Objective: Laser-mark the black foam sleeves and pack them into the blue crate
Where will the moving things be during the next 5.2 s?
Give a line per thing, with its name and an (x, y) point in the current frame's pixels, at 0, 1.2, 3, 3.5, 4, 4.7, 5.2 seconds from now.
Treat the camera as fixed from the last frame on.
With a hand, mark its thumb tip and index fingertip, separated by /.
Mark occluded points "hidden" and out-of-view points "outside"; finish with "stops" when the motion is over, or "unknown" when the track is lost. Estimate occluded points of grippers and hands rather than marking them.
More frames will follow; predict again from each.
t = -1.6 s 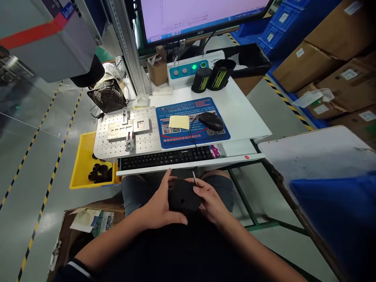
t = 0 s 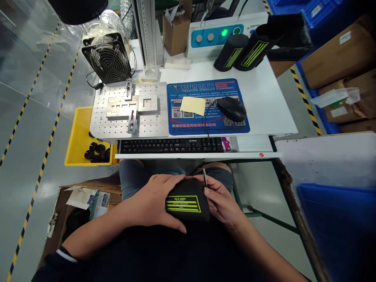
thin metal pry tool: (205, 178) (201, 182) hidden hidden hidden (159, 186) (180, 184)
black sleeve with green label: (187, 201) (179, 171) (179, 91) stops
black sleeve with green label: hidden hidden hidden hidden (76, 225) (50, 217) (115, 183)
left hand: (185, 231)/(189, 177) (178, 182)/(185, 149) (95, 165)/(98, 167) (76, 202)/(81, 202) (78, 217)/(65, 236) (31, 227)/(36, 222) (106, 174)/(116, 167)
right hand: (202, 189)/(191, 180) (206, 188)/(196, 166) unknown

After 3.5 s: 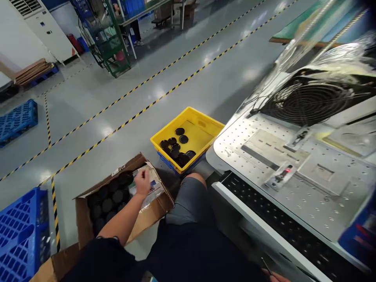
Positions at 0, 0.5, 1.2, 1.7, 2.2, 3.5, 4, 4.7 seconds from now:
thin metal pry tool: hidden hidden (282, 279) outside outside outside outside hidden
black sleeve with green label: hidden (126, 178) (135, 167) (218, 205) (250, 248) (263, 261) (251, 218) (372, 232)
left hand: (148, 170)/(149, 172) (132, 175)/(117, 177) (130, 166)/(128, 162) (262, 216)/(248, 204) outside outside outside unknown

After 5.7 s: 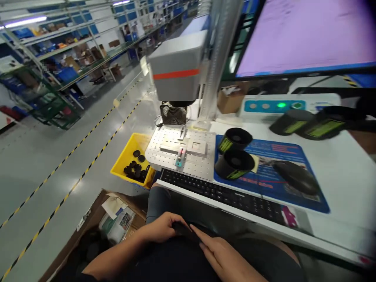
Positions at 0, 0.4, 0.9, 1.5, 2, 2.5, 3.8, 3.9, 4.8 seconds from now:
thin metal pry tool: hidden (195, 230) (192, 227) (188, 223) (189, 226) (210, 230) (215, 251) (215, 247) (210, 234)
black sleeve with green label: hidden hidden hidden (109, 262) (118, 219) (165, 221) (191, 238) (191, 236) (189, 228)
round black end cap: (184, 231) (142, 189) hidden hidden hidden hidden hidden hidden hidden
left hand: (188, 236)/(189, 230) (143, 181)/(144, 183) (126, 214)/(127, 220) (114, 261)/(102, 262) (113, 224)/(110, 209) (157, 214)/(170, 193) (206, 231)/(208, 222) (207, 229)/(207, 220) (197, 238)/(204, 211)
right hand: (201, 242)/(189, 223) (197, 232)/(192, 221) unknown

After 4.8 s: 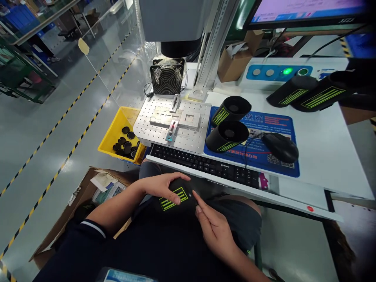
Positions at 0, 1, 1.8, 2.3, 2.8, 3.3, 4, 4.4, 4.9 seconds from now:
thin metal pry tool: (194, 201) (226, 200) hidden hidden (175, 199) (173, 194) (166, 191) (165, 192) (167, 193)
black sleeve with green label: (176, 197) (149, 178) (185, 135) (195, 132) stops
round black end cap: hidden (219, 184) (227, 185) (213, 188) (160, 191) (128, 154) hidden hidden hidden
left hand: (183, 207)/(191, 182) (161, 149)/(180, 157) (201, 139)/(186, 116) (204, 149)/(190, 122) (160, 184)/(157, 187) (127, 150)/(128, 153) (92, 204)/(79, 213) unknown
right hand: (198, 209)/(192, 190) (228, 203)/(226, 184) (239, 204)/(231, 185) (229, 206)/(216, 188) (179, 199)/(172, 187) (175, 196)/(173, 188) (165, 193)/(165, 188) (164, 193)/(164, 189) (167, 195)/(166, 189)

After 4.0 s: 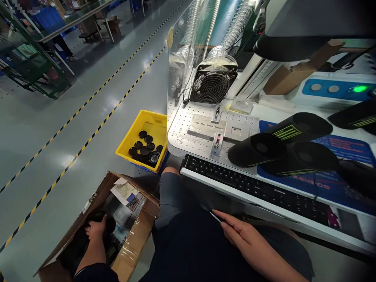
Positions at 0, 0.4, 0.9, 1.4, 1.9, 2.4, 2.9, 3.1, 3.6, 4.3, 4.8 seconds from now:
thin metal pry tool: (216, 217) (214, 217) (221, 221) (248, 223) (295, 238) (286, 244) (294, 252) (292, 254) (275, 245) (282, 243) hidden
black sleeve with green label: hidden hidden (98, 204) (135, 184) (194, 203) (224, 231) (231, 234) (232, 234) (225, 231) (230, 232) (207, 210)
round black end cap: hidden hidden hidden hidden hidden hidden hidden hidden hidden (271, 227) (299, 218)
right hand: (220, 221)/(210, 210) (219, 221)/(210, 212) (226, 225)/(214, 213) (260, 233)/(236, 217) (316, 256)/(276, 228) (306, 256)/(267, 227) (316, 267)/(271, 235) (314, 268)/(270, 235) (292, 256)/(259, 226) (295, 253)/(272, 222) (323, 252)/(303, 221)

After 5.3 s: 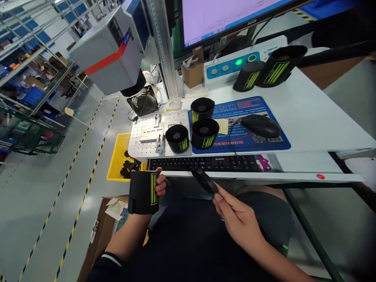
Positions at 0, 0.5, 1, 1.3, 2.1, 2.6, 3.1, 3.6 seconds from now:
thin metal pry tool: hidden hidden hidden hidden hidden (183, 213) (179, 209) (173, 209)
black sleeve with green label: (145, 192) (204, 149) (234, 89) (227, 97) (226, 104) stops
round black end cap: (204, 181) (240, 179) (265, 189) (259, 187) (178, 202) (130, 181) hidden hidden
left hand: (138, 168)/(161, 169) (222, 103)/(220, 112) (258, 82)/(246, 56) (245, 90)/(233, 74) (175, 207)/(176, 206) (131, 177)/(133, 179) (125, 207)/(129, 212) (125, 246)/(110, 256)
right hand: (217, 196)/(211, 180) (254, 197)/(243, 181) (284, 209)/(266, 193) (278, 205)/(259, 190) (191, 208)/(182, 195) (183, 214)/(180, 204) (178, 209)/(179, 202) (173, 211)/(173, 204)

